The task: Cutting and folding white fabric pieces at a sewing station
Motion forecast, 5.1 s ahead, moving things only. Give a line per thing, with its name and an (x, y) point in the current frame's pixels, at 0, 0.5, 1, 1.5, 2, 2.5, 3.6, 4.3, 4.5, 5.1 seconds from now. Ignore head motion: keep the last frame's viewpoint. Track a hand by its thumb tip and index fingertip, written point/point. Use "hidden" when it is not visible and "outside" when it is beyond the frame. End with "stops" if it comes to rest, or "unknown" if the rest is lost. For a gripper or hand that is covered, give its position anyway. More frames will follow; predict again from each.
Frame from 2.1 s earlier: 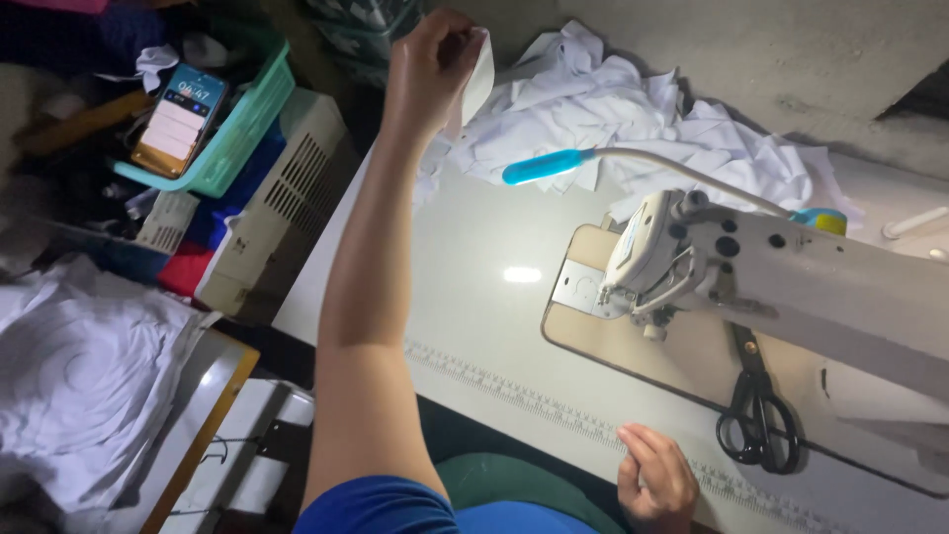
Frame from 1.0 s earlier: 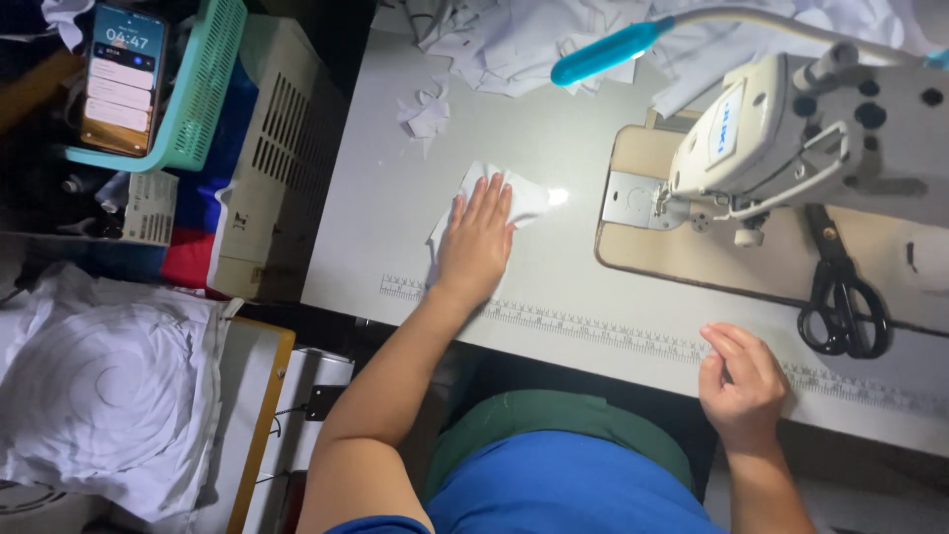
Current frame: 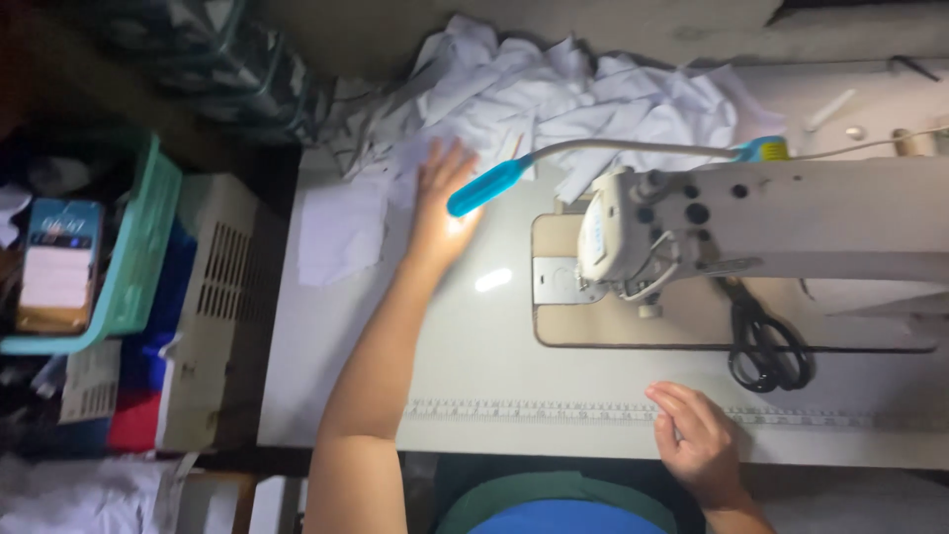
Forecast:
small white fabric piece: hidden hidden (485, 175) (452, 247) (346, 192) (334, 229) stops
white fabric scrap with brown trim: hidden hidden hidden hidden hidden hidden (508, 271) (519, 25) (484, 64) (484, 64)
left hand: (474, 200)/(478, 160) (582, 151)/(590, 139) (491, 187)/(490, 174) (430, 241)/(425, 235) (301, 186)/(302, 163) (418, 187)/(414, 163) (460, 316)/(469, 305) (514, 77)/(479, 25) (580, 100)/(610, 64) (615, 49)/(612, 52)

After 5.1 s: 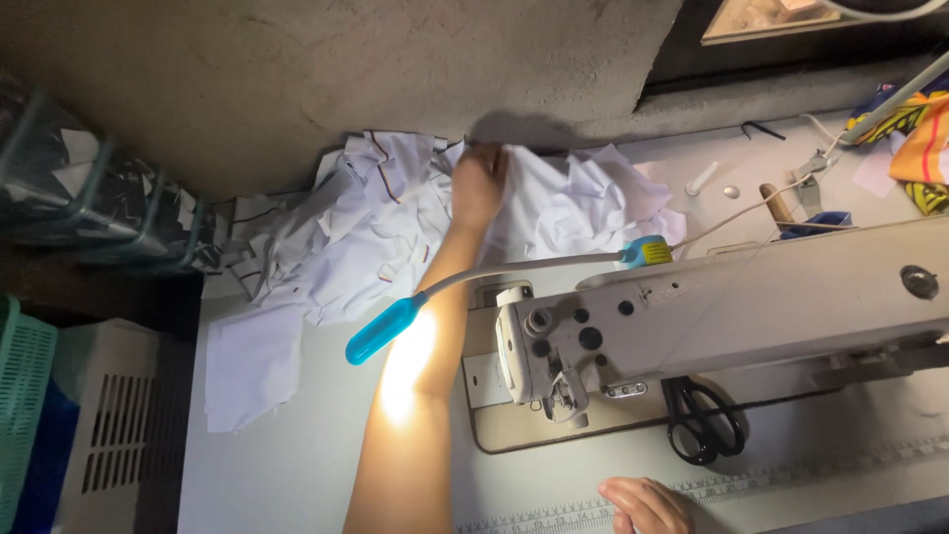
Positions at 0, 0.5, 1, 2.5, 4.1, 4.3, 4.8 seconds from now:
large white fabric piece: (560, 200) (413, 219) outside (409, 491) outside (492, 520) (464, 459)
left hand: (503, 151)/(502, 152) (219, 184)/(222, 198) outside outside outside outside/(288, 506) (279, 467)/(273, 455)
right hand: (620, 504)/(602, 491) (621, 515)/(604, 496) (616, 508)/(595, 498) (609, 441)/(607, 427) (769, 472)/(759, 476) (682, 418)/(670, 411) (600, 443)/(612, 416)

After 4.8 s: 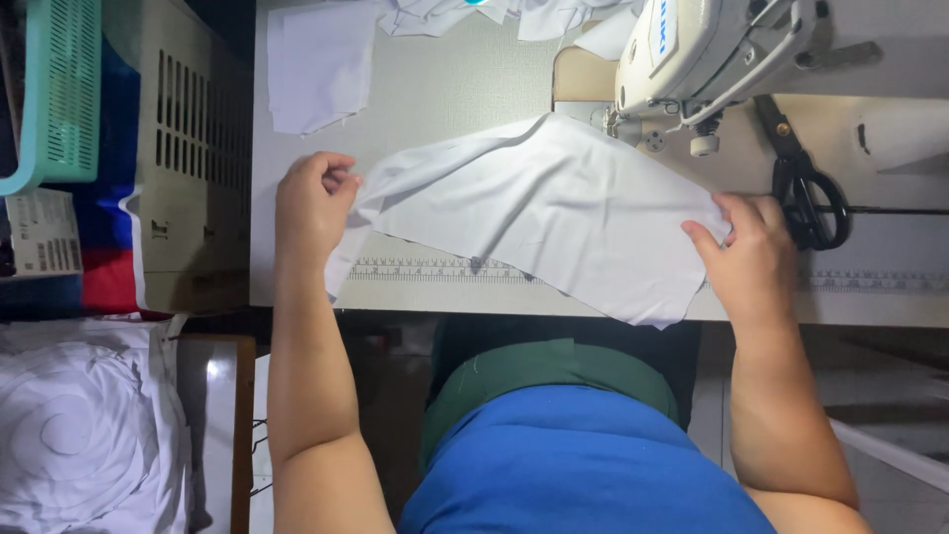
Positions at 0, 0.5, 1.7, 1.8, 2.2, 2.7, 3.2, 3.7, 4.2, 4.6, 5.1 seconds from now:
large white fabric piece: (549, 211) (550, 227) (552, 240) (563, 223) (575, 250) (561, 234) (568, 232) (628, 301) (644, 259) (545, 275) (457, 176)
left hand: (356, 179)/(351, 166) (316, 181)/(325, 173) (247, 212)/(214, 212) (276, 180)/(254, 167) (424, 219)/(400, 179) (613, 287)/(618, 233) (589, 276)/(618, 242) (570, 269)/(575, 262) (445, 229)/(437, 226) (370, 196)/(363, 177) (328, 274)/(330, 267)
right hand: (692, 227)/(719, 199) (747, 227)/(762, 227) unknown

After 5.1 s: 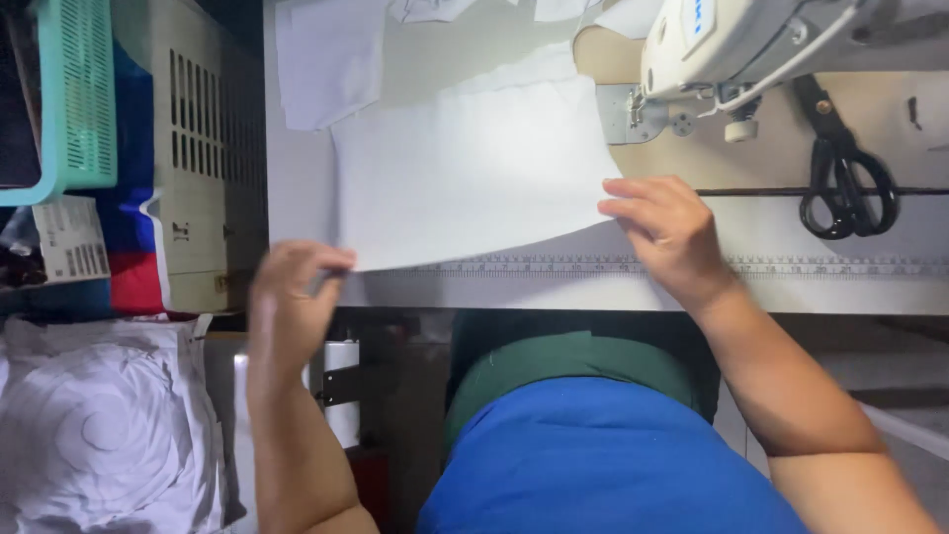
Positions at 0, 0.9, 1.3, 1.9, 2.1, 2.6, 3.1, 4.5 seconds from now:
black tailor's scissors: (841, 163) (822, 160) (826, 163) (836, 182) (836, 243) (745, 345) (692, 365) (644, 339)
large white fabric piece: (474, 171) (479, 181) (465, 157) (452, 161) (462, 170) (485, 168) (478, 147) (462, 187)
left hand: (347, 274)/(349, 268) (526, 203)/(506, 137) (528, 129)/(505, 72) (480, 176)/(461, 123) (501, 196)/(464, 144) (533, 123)/(510, 66) (550, 232)/(537, 214) (490, 244)/(461, 192)
right hand: (624, 207)/(604, 213) (825, 204)/(837, 172) (812, 215)/(847, 187) (842, 233)/(857, 214) (858, 318)/(868, 284) (789, 415)/(761, 373) (771, 441)/(703, 405) (689, 403)/(667, 378)

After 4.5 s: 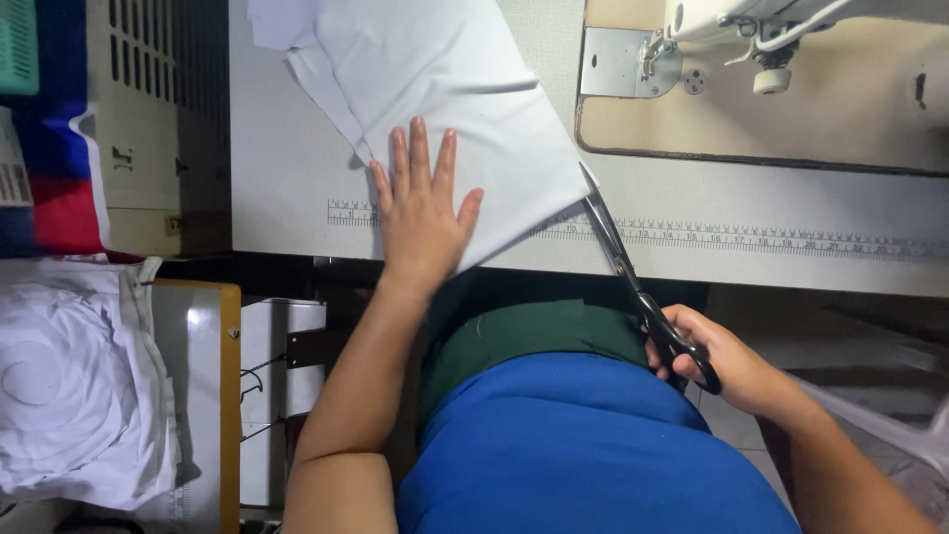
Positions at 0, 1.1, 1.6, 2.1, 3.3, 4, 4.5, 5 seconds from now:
black tailor's scissors: (641, 294) (620, 267) (587, 194) (582, 159) (589, 211) (578, 184) (636, 218) (725, 167)
large white fabric piece: (452, 126) (446, 140) (446, 137) (443, 130) (449, 145) (455, 124) (450, 116) (438, 128)
left hand: (478, 192)/(450, 132) (552, 252)/(549, 251) (549, 266)/(546, 264) (541, 267)/(535, 256) (469, 97)/(468, 60) (495, 75)/(508, 26) (461, 67)/(475, 20) (352, 257)/(355, 226)
right hand: (674, 364)/(649, 340) (690, 340)/(660, 331) (646, 262)/(634, 261) (631, 218)/(633, 217) (646, 281)/(645, 277) (633, 244)/(622, 251) (679, 298)/(677, 264) (753, 253)/(794, 199)

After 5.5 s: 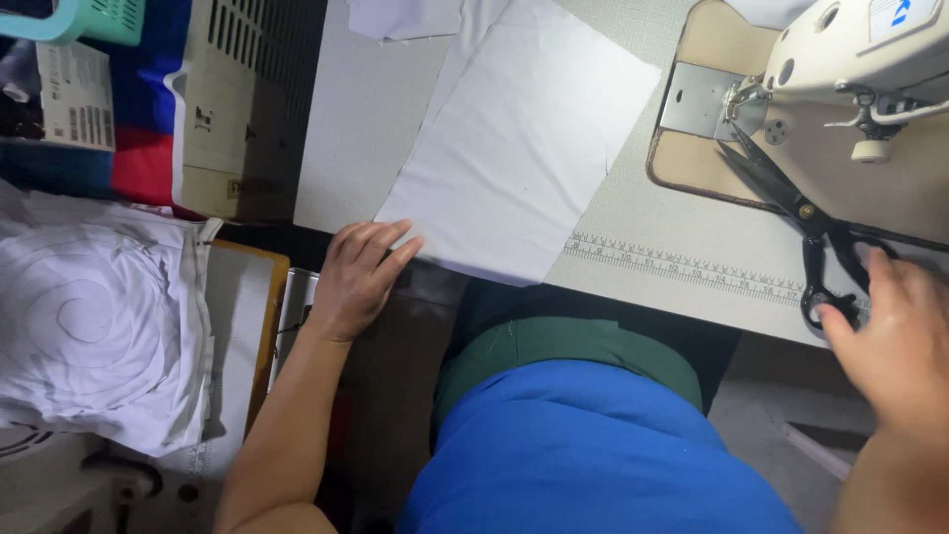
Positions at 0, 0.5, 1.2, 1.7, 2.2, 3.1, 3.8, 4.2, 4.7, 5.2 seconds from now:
black tailor's scissors: (813, 223) (834, 221) (834, 221) (834, 221) (834, 221) (834, 221) (834, 221) (834, 221) (804, 227) (799, 244)
large white fabric piece: (512, 145) (533, 150) (530, 136) (540, 124) (529, 130) (531, 131) (540, 146) (544, 137) (532, 146) (523, 140)
left hand: (389, 248)/(418, 241) (457, 274)/(463, 258) (443, 87)/(446, 56) (532, 118)/(532, 62) (588, 159)/(582, 84) (456, 202)/(461, 190) (518, 180)/(533, 152) (523, 161)/(536, 127) (539, 179)/(525, 111) (543, 182)/(510, 119)
right hand: (825, 302)/(867, 249) (487, 330)/(491, 245) (619, 121)/(621, 130) (580, 119)/(585, 71) (805, 222)/(791, 209) (600, 214)/(599, 205) outside (848, 317)/(837, 300) (830, 299)/(859, 251) (811, 334)/(827, 295)

